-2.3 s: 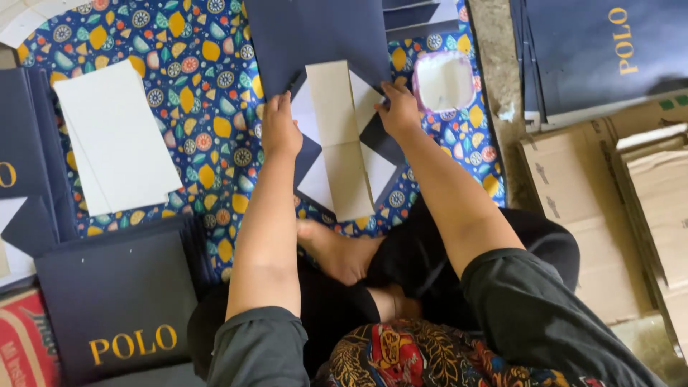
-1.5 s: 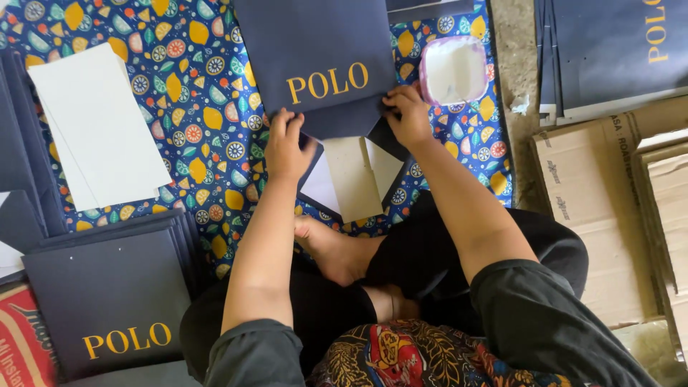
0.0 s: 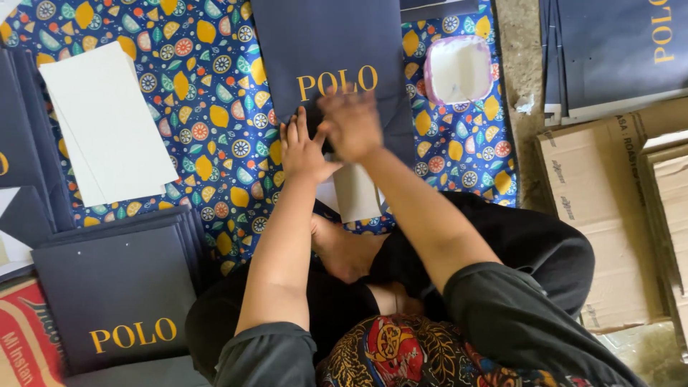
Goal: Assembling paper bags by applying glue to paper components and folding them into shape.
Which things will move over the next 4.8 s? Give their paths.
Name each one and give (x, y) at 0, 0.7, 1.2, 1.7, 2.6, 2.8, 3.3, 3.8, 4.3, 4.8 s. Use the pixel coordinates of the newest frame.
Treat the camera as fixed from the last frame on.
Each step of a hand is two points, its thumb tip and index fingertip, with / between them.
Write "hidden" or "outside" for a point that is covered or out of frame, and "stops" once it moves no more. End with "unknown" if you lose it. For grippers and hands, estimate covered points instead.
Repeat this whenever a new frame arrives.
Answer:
left hand: (346, 163)/(326, 127) (337, 142)/(293, 112) (340, 139)/(289, 112) (343, 145)/(288, 110) (329, 140)/(283, 116) (328, 141)/(284, 115) (331, 203)/(334, 184) (322, 200)/(332, 186) (321, 169)/(311, 173) (323, 144)/(318, 142)
right hand: (315, 119)/(319, 98) (370, 118)/(389, 89) (370, 118)/(392, 86) (360, 141)/(381, 92) (359, 142)/(370, 97) (361, 144)/(371, 97) (402, 198)/(386, 193) (397, 194)/(383, 173) (384, 154)/(390, 146) (377, 142)/(392, 135)

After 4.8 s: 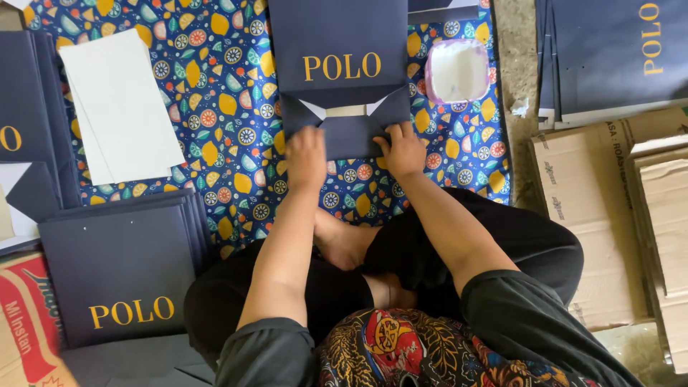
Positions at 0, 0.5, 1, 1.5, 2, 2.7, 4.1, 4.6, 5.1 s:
left hand: (325, 136)/(320, 134) (344, 145)/(331, 115) (340, 146)/(325, 114) (298, 147)/(243, 142) (289, 152)/(228, 151) (338, 173)/(312, 138) (143, 149)/(128, 150) (143, 169)/(138, 164) (144, 183)/(131, 170)
right hand: (376, 137)/(391, 131) (347, 138)/(357, 109) (362, 143)/(358, 117) (386, 137)/(411, 101) (394, 140)/(413, 102) (394, 156)/(395, 129) (243, 145)/(243, 131) (199, 141)/(215, 130) (197, 148)/(202, 134)

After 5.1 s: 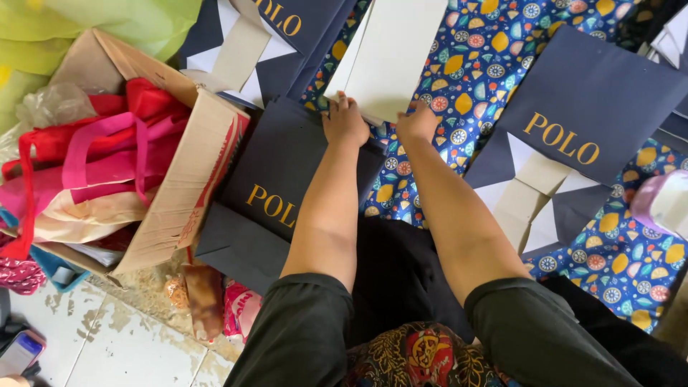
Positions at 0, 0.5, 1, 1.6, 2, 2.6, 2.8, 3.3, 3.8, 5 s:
white and beige cardboard insert: (396, 54) (396, 52) (388, 99) (472, 176) (482, 175) (503, 171) (501, 171) (514, 176) (519, 179) (508, 178)
left hand: (358, 117)/(350, 101) (360, 116)/(354, 97) (324, 77)/(362, 99) (435, 170)/(426, 148) (444, 167)/(440, 152) (472, 156)/(469, 139) (469, 156)/(467, 140) (483, 162)/(481, 146) (492, 166)/(491, 153) (484, 165)/(477, 146)
right hand: (399, 117)/(409, 109) (388, 101)/(411, 92) (447, 145)/(452, 149) (540, 233)/(584, 223) (529, 212)/(586, 210) (554, 220)/(589, 207) (565, 221)/(593, 210) (565, 221)/(592, 208) (555, 220)/(581, 205) (533, 216)/(572, 202)

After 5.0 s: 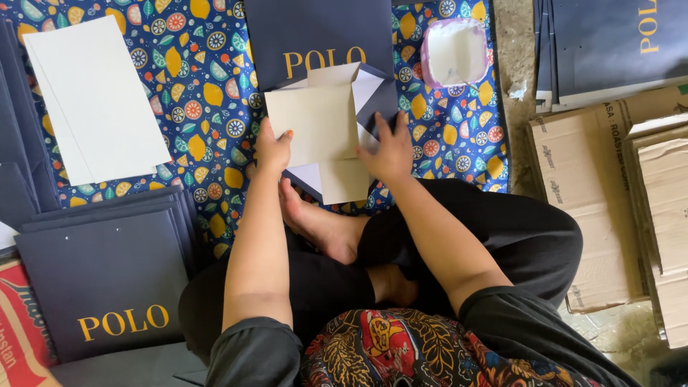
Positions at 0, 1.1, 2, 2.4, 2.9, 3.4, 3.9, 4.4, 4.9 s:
white and beige cardboard insert: (323, 125) (336, 121) (327, 125) (326, 131) (323, 137) (335, 129) stops
left hand: (291, 131)/(273, 117) (316, 143)/(306, 122) (286, 157)/(275, 150) (276, 149)/(253, 134) (295, 165)/(266, 138) (315, 145)/(273, 132) (322, 167)/(288, 135) (315, 172)/(263, 138) (312, 173)/(267, 142)
right hand: (358, 150)/(377, 114) (359, 157)/(339, 128) (351, 159)/(329, 135) (350, 164)/(324, 144) (327, 175)/(317, 148) (380, 135)/(408, 109) (451, 99)/(485, 91) (480, 83)/(484, 76) (506, 97)/(499, 100)

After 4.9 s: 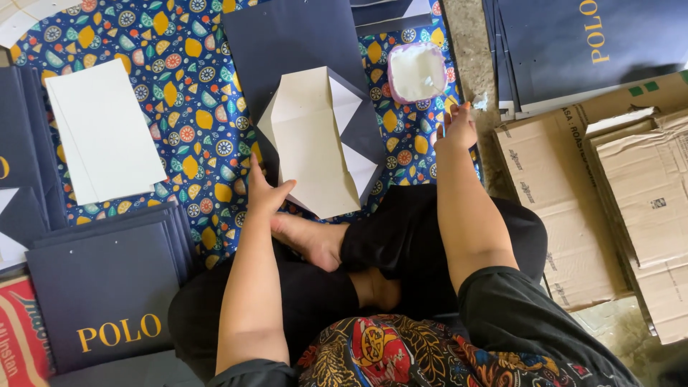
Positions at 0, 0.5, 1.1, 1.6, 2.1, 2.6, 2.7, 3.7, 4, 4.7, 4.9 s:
thin glue applicator stick: hidden hidden (438, 97) (372, 116) (307, 136) (271, 126) (271, 126) (285, 172) (292, 173) (308, 129) (313, 125)
left hand: (291, 181)/(250, 155) (295, 179)/(258, 154) (296, 179)/(257, 154) (285, 173)/(248, 153) (277, 163)/(247, 152) (279, 165)/(244, 155) (279, 164)/(244, 155) (277, 169)/(240, 158) stops
right hand: (467, 105)/(462, 109) (470, 92)/(465, 102) (443, 93)/(447, 101) (462, 99)/(461, 109) (320, 126)/(321, 125) (268, 126)/(273, 127) (269, 128)/(274, 128) (287, 164)/(289, 165) (295, 162)/(299, 164) (322, 115)/(330, 124) (318, 124)/(323, 126)

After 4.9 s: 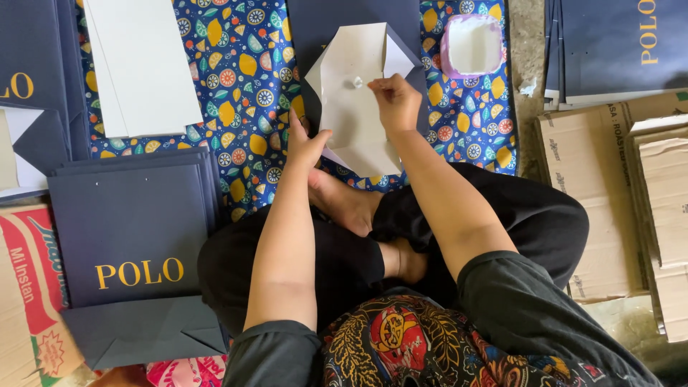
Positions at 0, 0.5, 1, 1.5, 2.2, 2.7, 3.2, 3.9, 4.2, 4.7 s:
thin glue applicator stick: (368, 85) (360, 101) (360, 106) (367, 118) (366, 81) (356, 114) (378, 92) (430, 73) (452, 66) (488, 53)
left hand: (326, 130)/(288, 110) (317, 112)/(301, 107) (330, 113)/(320, 87) (333, 98)/(321, 74) (338, 99)/(326, 74) (333, 97)/(326, 74) (335, 99)/(326, 75) (337, 101)/(328, 77) (393, 125)/(384, 132) (404, 152)/(388, 140)
right hand: (372, 85)/(378, 88) (362, 120)/(365, 120) (369, 126)/(370, 130) (376, 136)/(379, 135) (373, 85)/(371, 82) (366, 125)/(365, 127) (391, 95)/(388, 96) (424, 109)/(418, 113) (521, 58)/(530, 61) (490, 66)/(494, 59)

